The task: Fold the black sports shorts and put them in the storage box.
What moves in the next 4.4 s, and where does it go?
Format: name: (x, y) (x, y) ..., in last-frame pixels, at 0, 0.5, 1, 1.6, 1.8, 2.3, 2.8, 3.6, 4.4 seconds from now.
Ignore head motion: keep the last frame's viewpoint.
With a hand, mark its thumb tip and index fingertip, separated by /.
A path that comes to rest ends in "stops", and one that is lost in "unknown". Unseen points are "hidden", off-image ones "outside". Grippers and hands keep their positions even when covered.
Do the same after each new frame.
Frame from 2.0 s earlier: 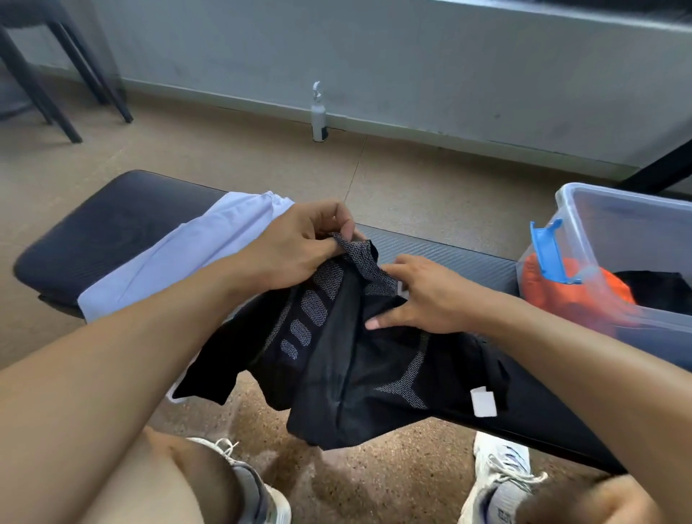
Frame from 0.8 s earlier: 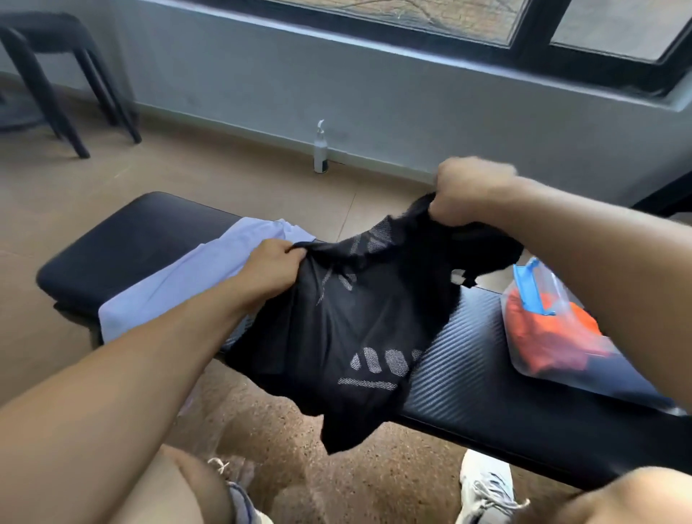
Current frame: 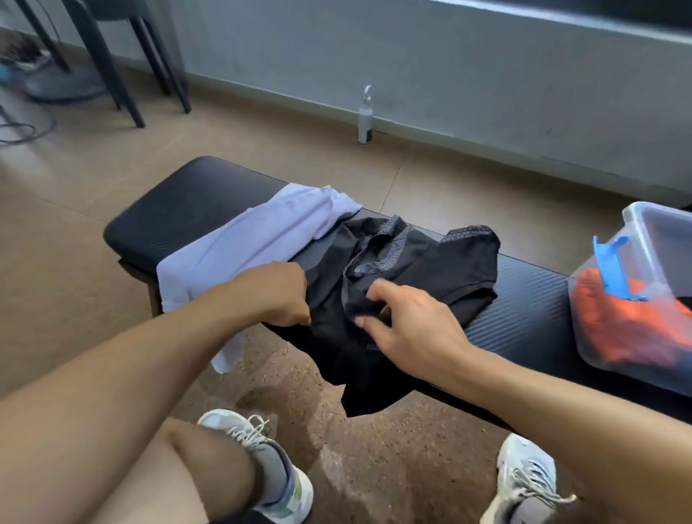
black sports shorts with grey pattern: (389, 292) (388, 310) (394, 306) (401, 340) (438, 323) (439, 254) (437, 155) (511, 11) (408, 332)
left hand: (307, 318)/(291, 312) (350, 229)/(350, 241) (362, 229)/(368, 236) (366, 298)/(399, 275) (376, 304)/(405, 297) (326, 177)/(325, 150) outside outside (283, 374)/(286, 374)
right hand: (355, 317)/(371, 305) (382, 272)/(378, 249) (367, 282)/(367, 241) (425, 277)/(422, 271) (495, 200)/(503, 198) (559, 134)/(544, 125) outside outside (520, 395)/(529, 406)

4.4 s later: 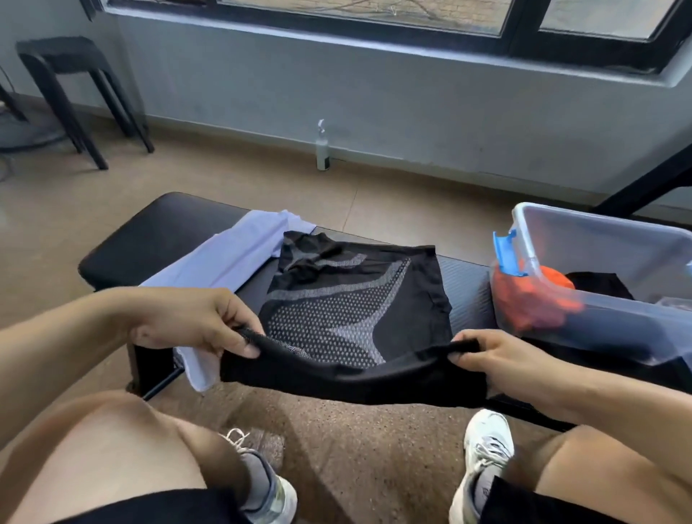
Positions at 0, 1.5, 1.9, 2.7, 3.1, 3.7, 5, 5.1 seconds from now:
black sports shorts with grey pattern: (351, 319) (363, 299) (369, 305) (367, 293) (365, 294) (373, 308) (349, 308) (345, 306)
left hand: (251, 363)/(254, 364) (309, 215)/(289, 202) (375, 289)/(379, 260) (331, 281)/(334, 273) (327, 263)/(309, 244) (342, 276)/(325, 279) stops
right hand: (446, 360)/(450, 365) (416, 245)/(430, 236) (408, 245)/(395, 241) (375, 254)/(383, 254) (398, 268)/(402, 239) (383, 280)/(396, 283) (342, 326)/(352, 297) (335, 347)/(353, 310)

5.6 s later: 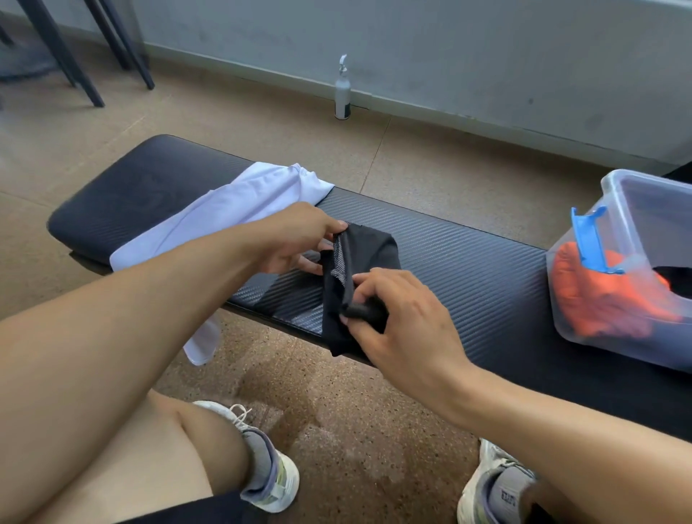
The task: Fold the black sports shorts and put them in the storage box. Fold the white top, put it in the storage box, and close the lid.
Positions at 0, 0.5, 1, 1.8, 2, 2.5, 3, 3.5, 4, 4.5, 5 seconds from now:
black sports shorts with grey pattern: (360, 281) (358, 282) (392, 280) (427, 286) (511, 262) outside (634, 258) (634, 271) stops
white top: (216, 214) (216, 214) (216, 214) (216, 214) (216, 214) (216, 214) (216, 214) (216, 214) (216, 214) (207, 224) (262, 245)
left hand: (348, 225)/(349, 233) (330, 245)/(372, 246) (376, 269)/(378, 245) (426, 246)/(418, 227) (534, 194)/(519, 174) (666, 265)/(621, 190) (620, 263)/(602, 193) (638, 264)/(594, 186) (437, 212)/(403, 172) (257, 230)/(231, 213) (360, 250)/(374, 238)
right hand: (346, 320)/(353, 310) (357, 343)/(346, 318) (431, 245)/(427, 237) (431, 270)/(431, 259) (518, 216)/(513, 220) outside (661, 274)/(654, 280) (625, 302)/(599, 215) (632, 174)/(623, 137) (313, 227)/(296, 191) (398, 267)/(400, 249)

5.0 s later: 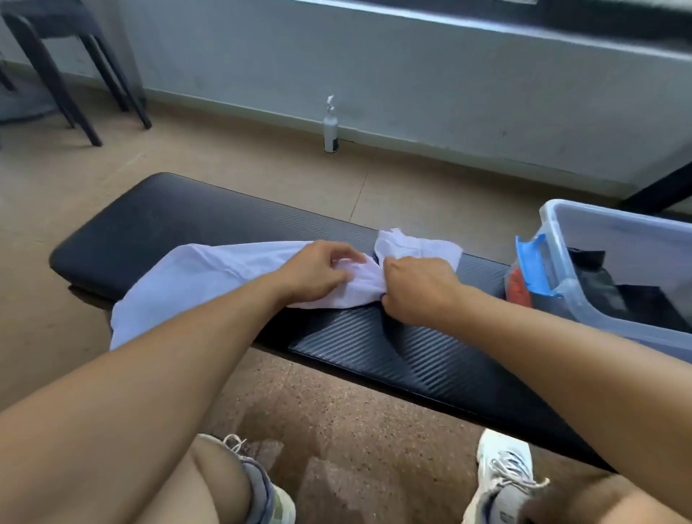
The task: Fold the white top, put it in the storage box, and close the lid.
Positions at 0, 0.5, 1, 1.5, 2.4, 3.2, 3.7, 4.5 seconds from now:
white top: (259, 272) (340, 269) (354, 250) (345, 251) (353, 283) (335, 141) (450, 60) (433, 316)
left hand: (350, 275)/(363, 263) (347, 250)/(341, 246) (349, 283)/(369, 232) (322, 184)/(319, 207) (358, 217)/(363, 231) outside/(226, 7) outside (353, 305)/(349, 288)
right hand: (386, 289)/(388, 272) (411, 300)/(408, 272) (396, 262)/(405, 260) (392, 332)/(423, 322) (378, 284)/(387, 274) (479, 51)/(497, 34) outside (320, 279)/(341, 239)

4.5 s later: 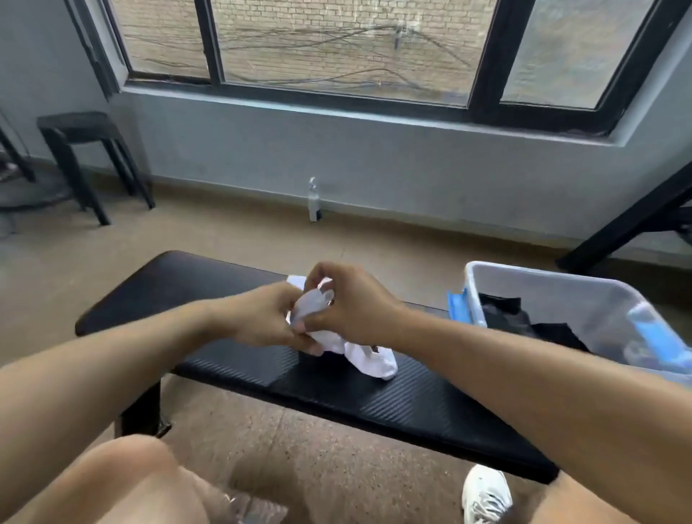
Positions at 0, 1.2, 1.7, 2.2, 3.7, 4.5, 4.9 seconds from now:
white top: (335, 337) (343, 290) (333, 215) (356, 149) (336, 401) (343, 345) (325, 360)
left hand: (319, 348)/(315, 335) (268, 242)/(265, 255) (270, 146)/(282, 145) (284, 44)/(300, 48) (261, 415)/(258, 436) (298, 342)/(261, 316) (222, 401)/(218, 387)
right hand: (293, 328)/(307, 300) (456, 285)/(462, 279) (439, 152)/(434, 134) (479, 54)/(478, 29) (388, 404)/(384, 426) (362, 367)/(372, 337) (329, 425)/(341, 400)

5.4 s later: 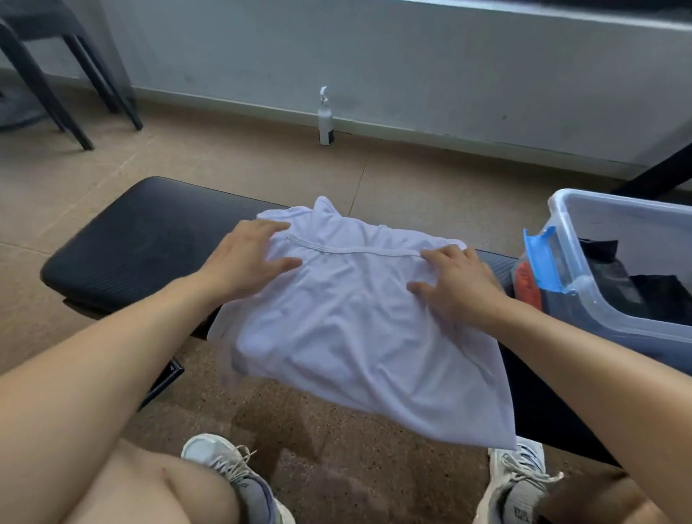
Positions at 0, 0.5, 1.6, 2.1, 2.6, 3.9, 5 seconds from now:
white top: (362, 319) (369, 320) (367, 319) (356, 318) (377, 349) (336, 360) (352, 290)
left hand: (299, 261)/(285, 228) (309, 289)/(307, 262) (304, 218)/(274, 203) (282, 235)/(275, 238) (383, 238)/(360, 260) (285, 303)/(318, 293) (293, 187)/(301, 146)
right hand: (409, 281)/(423, 251) (422, 333)/(445, 314) (445, 253)/(463, 237) (417, 259)/(420, 267) (381, 257)/(379, 255) (370, 294)/(357, 280) (421, 177)/(402, 175)

